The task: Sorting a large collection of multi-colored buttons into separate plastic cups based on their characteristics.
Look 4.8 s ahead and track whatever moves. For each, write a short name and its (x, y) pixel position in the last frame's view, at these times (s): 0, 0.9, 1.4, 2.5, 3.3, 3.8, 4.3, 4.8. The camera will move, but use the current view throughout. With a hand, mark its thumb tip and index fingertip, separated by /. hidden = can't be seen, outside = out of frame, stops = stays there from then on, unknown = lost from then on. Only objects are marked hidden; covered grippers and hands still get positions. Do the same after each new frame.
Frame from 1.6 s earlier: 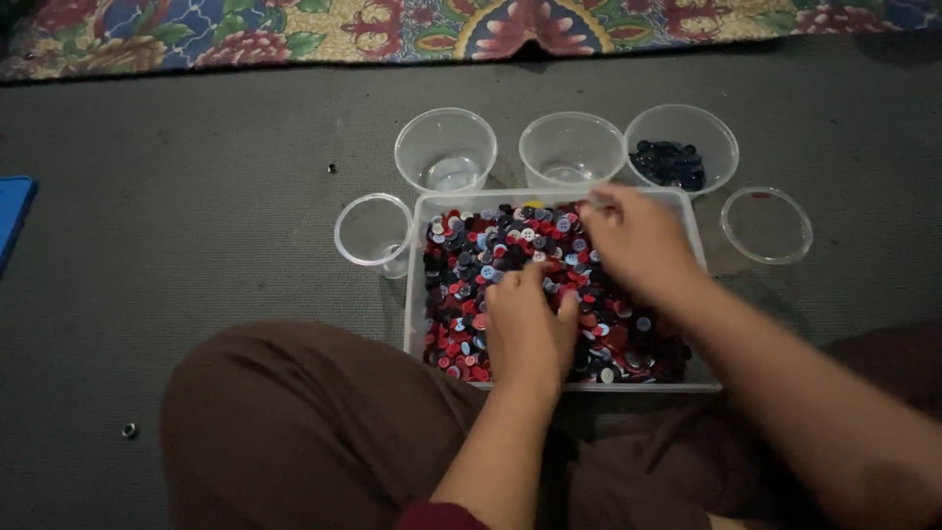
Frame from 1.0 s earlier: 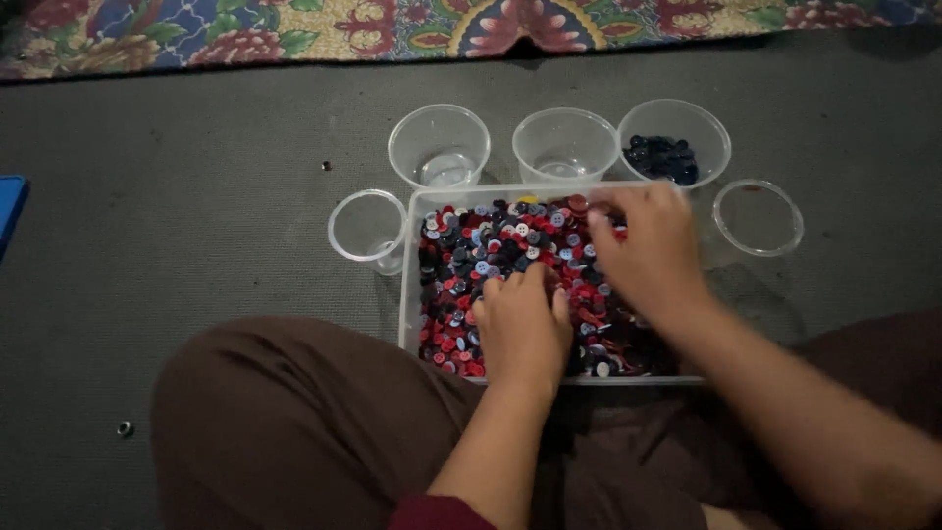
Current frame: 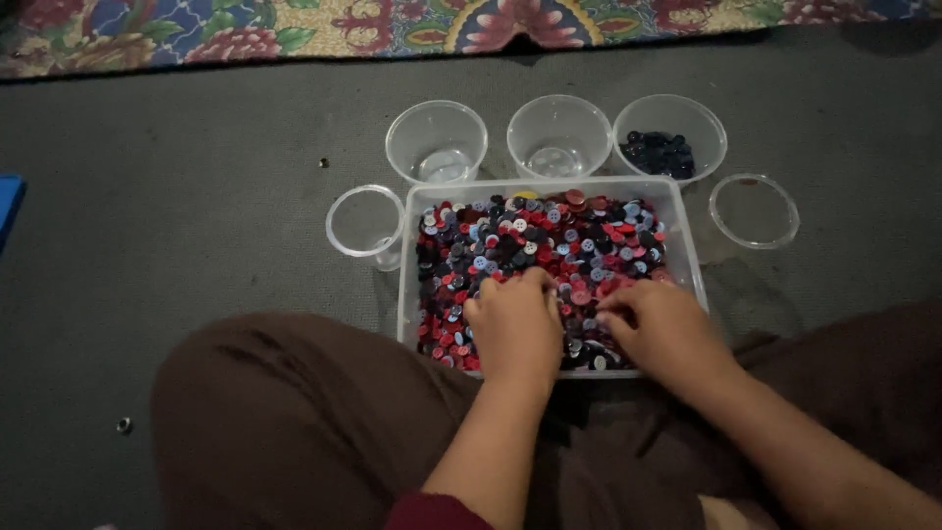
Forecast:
dark navy button: hidden (597, 307) (613, 284) hidden hidden hidden hidden hidden
left hand: (551, 297)/(551, 294) (573, 314)/(565, 303) (555, 302)/(560, 302) (572, 285)/(567, 288) (584, 318)/(599, 315) (575, 301)/(569, 291) (575, 287)/(576, 277) (574, 289)/(573, 284)
right hand: (610, 322)/(607, 313) (613, 319)/(604, 310) (629, 275)/(613, 275) (628, 271)/(614, 260) (616, 331)/(611, 309) (621, 302)/(607, 277) (624, 299)/(612, 263) (647, 189)/(641, 157)

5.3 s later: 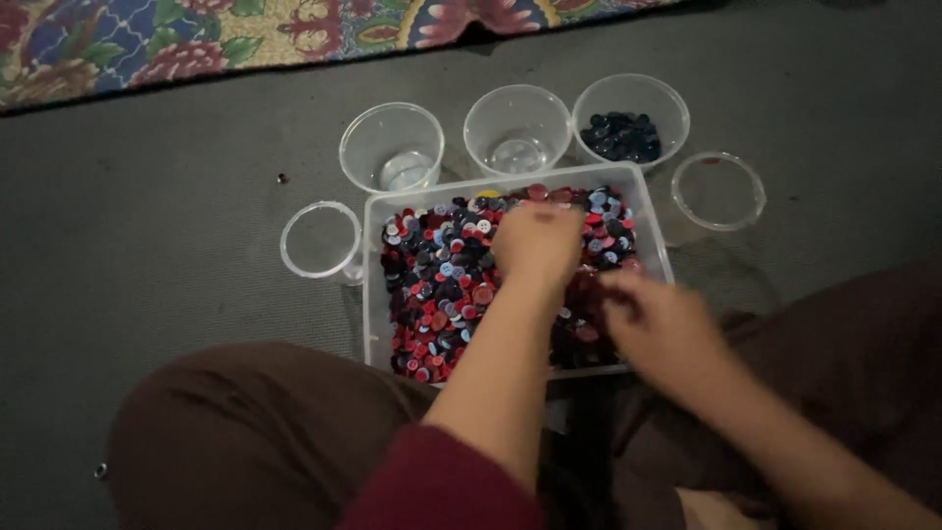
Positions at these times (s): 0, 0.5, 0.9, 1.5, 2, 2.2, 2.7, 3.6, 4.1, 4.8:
dark navy button: hidden hidden hidden hidden hidden hidden hidden (520, 264) (496, 276) (526, 268)
left hand: (561, 222)/(568, 224) (547, 258)/(529, 231) (492, 292)/(506, 278) (509, 325)/(500, 318) (533, 277)/(528, 265) (526, 248)/(526, 244) (543, 244)/(538, 243) (512, 280)/(513, 268) (490, 286)/(494, 280) (525, 279)/(523, 279)
right hand: (616, 314)/(600, 289) (595, 251)/(593, 201) (558, 343)/(519, 329) (571, 288)/(565, 275) (585, 266)/(583, 254) (587, 274)/(584, 256) (597, 253)/(590, 238) (571, 246)/(563, 234) (591, 309)/(581, 293) (585, 278)/(593, 268)

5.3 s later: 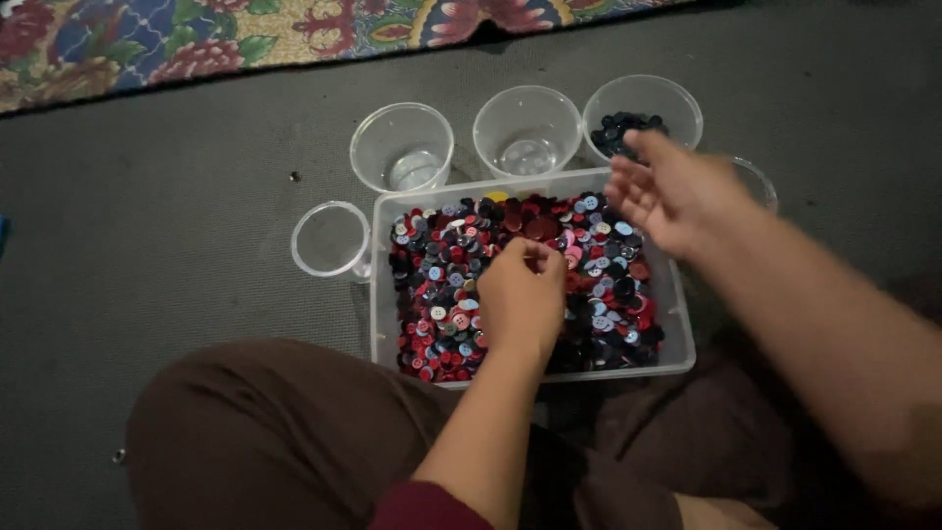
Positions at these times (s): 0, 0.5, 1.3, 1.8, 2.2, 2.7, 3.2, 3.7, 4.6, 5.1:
left hand: (553, 260)/(554, 266) (616, 173)/(591, 143) (451, 309)/(454, 294) (546, 327)/(536, 300) (536, 329)/(541, 316) (532, 333)/(542, 323) (531, 337)/(524, 328) (541, 338)/(534, 322) (543, 303)/(540, 276) (563, 241)/(563, 242)
right hand: (640, 136)/(642, 156) (601, 269)/(600, 260) (590, 321)/(577, 298) (586, 324)/(579, 306) (608, 302)/(603, 287) (603, 350)/(591, 315) (607, 349)/(591, 321) (608, 332)/(593, 303) (613, 278)/(618, 255) (660, 180)/(667, 160)

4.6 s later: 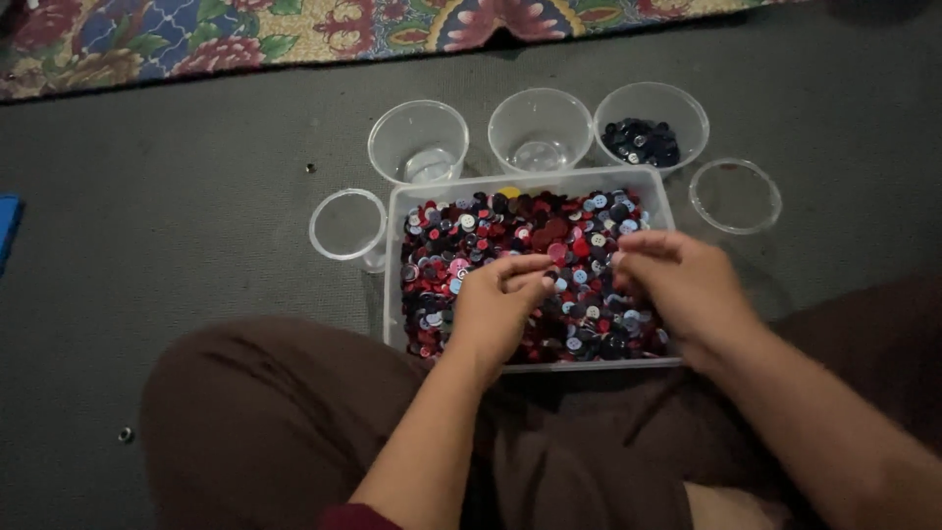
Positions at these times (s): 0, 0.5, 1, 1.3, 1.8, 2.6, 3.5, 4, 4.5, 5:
light blue button: hidden hidden hidden hidden (595, 210) hidden (516, 152) stops
light blue button: hidden hidden hidden hidden hidden hidden (596, 213) (578, 206) (539, 151) (539, 151)
left hand: (550, 285)/(547, 262) (571, 229)/(570, 232) (565, 247)/(572, 244) (557, 269)/(574, 265) (568, 269)/(569, 268) (545, 264)/(553, 264) (552, 257)/(561, 244) (533, 275)/(542, 271) (563, 246)/(550, 257) (561, 197)/(521, 173)
right hand: (617, 263)/(622, 244) (665, 172)/(671, 155) (614, 267)/(610, 254) (604, 243)/(600, 233) (604, 216)/(610, 214) (594, 171)/(595, 165) (603, 214)/(601, 208) (583, 212)/(584, 220) (597, 278)/(600, 279) (601, 290)/(595, 275)

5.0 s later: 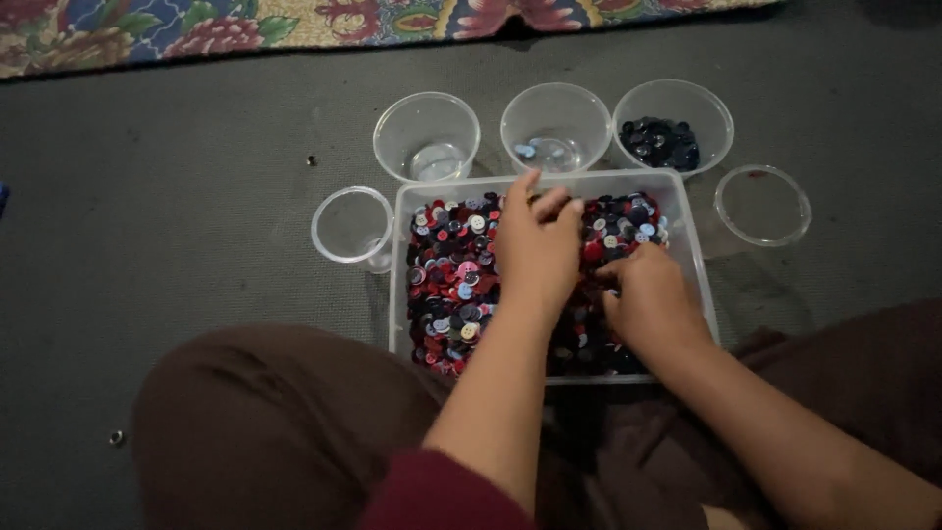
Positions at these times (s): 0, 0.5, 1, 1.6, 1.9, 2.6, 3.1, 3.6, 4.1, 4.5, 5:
light blue button: hidden hidden hidden hidden (590, 280) (574, 208) (560, 145) stops
light blue button: hidden hidden hidden hidden (565, 291) (545, 260) (550, 210) (555, 157) stops
left hand: (573, 204)/(530, 175) (551, 285)/(544, 266) (574, 320)/(577, 303) (567, 314)/(566, 308) (565, 298)/(562, 293) (544, 270)/(541, 276) (547, 237)/(533, 229) (528, 301)/(529, 293) (510, 310)/(460, 275) (516, 277)/(522, 257) (561, 346)/(490, 299)
right hand: (611, 297)/(605, 281) (607, 281)/(605, 272) (628, 298)/(614, 276) (607, 294)/(600, 270) (607, 289)/(604, 279) (603, 200)/(598, 202) (607, 265)/(606, 245) (561, 343)/(535, 335) (589, 317)/(607, 286) (593, 269)/(575, 256) (599, 329)/(601, 323)

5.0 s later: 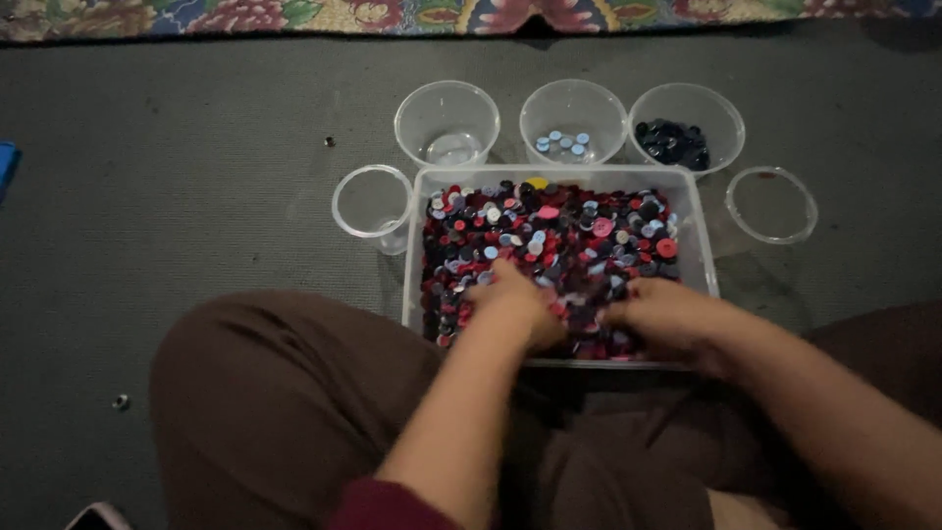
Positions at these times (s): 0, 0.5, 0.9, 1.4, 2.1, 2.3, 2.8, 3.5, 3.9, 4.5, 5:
light blue button: hidden hidden (590, 210) (605, 217) (568, 138) (568, 138) hidden hidden hidden hidden hidden
light blue button: hidden hidden hidden hidden (585, 229) (588, 228) (604, 147) hidden hidden hidden hidden
light blue button: hidden hidden hidden hidden hidden hidden hidden hidden hidden (577, 240) (595, 228)
left hand: (572, 333)/(503, 285) (495, 253)/(479, 227) (529, 267)/(523, 250) (534, 270)/(532, 257) (564, 215)/(560, 205) (558, 225)/(558, 213) (556, 217)/(551, 222) (546, 200)/(538, 200) (548, 203)/(536, 203) (545, 194)/(546, 201) (560, 174)/(552, 175)
right hand: (608, 321)/(608, 317) (628, 273)/(626, 244) (599, 223)/(601, 198) (607, 229)/(606, 218) (593, 242)/(594, 233) (601, 235)/(601, 227) (605, 156)/(605, 166) (608, 155)/(607, 158) (589, 219)/(590, 212) (589, 240)/(591, 236) (601, 229)/(603, 228)

